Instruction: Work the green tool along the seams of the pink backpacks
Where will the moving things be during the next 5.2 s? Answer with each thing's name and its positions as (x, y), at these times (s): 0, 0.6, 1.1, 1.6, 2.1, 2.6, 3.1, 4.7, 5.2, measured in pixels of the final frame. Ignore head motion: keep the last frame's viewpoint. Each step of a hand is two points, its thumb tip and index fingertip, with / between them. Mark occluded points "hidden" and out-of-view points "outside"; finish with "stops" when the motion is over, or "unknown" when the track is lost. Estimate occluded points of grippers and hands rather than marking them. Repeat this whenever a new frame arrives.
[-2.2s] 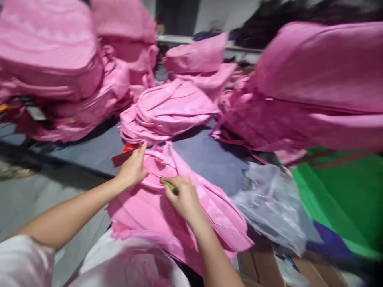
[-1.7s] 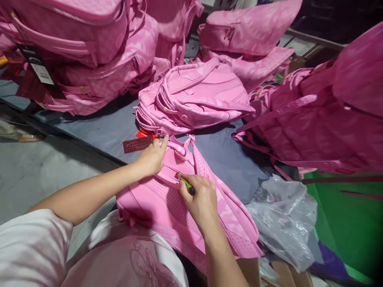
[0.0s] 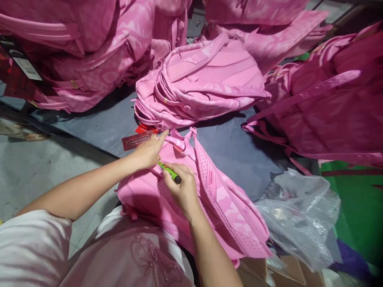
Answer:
green tool with black cap: (170, 172) (171, 172) (184, 176) (172, 172) (173, 172) (167, 170) (169, 170) (176, 175) (172, 173)
pink backpack with red tag: (190, 199) (191, 199) (190, 200) (191, 198) (191, 199) (192, 192) (193, 187) hidden hidden
right hand: (168, 172)/(164, 166) (168, 173)/(163, 167) (180, 174)/(175, 169) (167, 171)/(164, 165) (168, 171)/(164, 164) (162, 170)/(160, 163) (164, 172)/(161, 162) (167, 181)/(163, 170) unknown

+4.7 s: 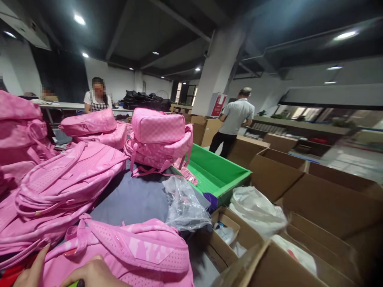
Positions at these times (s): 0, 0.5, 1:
green tool with black cap: (76, 284) (72, 286) outside

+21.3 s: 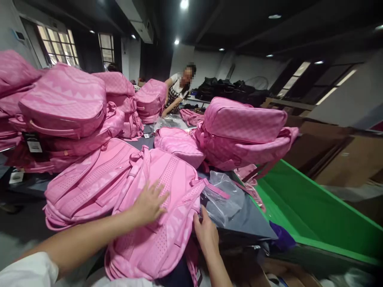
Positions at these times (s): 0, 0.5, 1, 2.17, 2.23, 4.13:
pink patterned backpack: (157, 214) (160, 210) (152, 206) (155, 203) (155, 202) (153, 183)
left hand: (165, 206)/(168, 190) (148, 200)/(150, 188) (181, 202)/(183, 196) (174, 188)/(175, 185) (175, 189)/(175, 186) (169, 165)/(162, 156)
right hand: (195, 208)/(197, 202) (188, 213)/(197, 213) (188, 204)/(189, 193) (188, 205)/(191, 200) (189, 205)/(192, 199) unknown

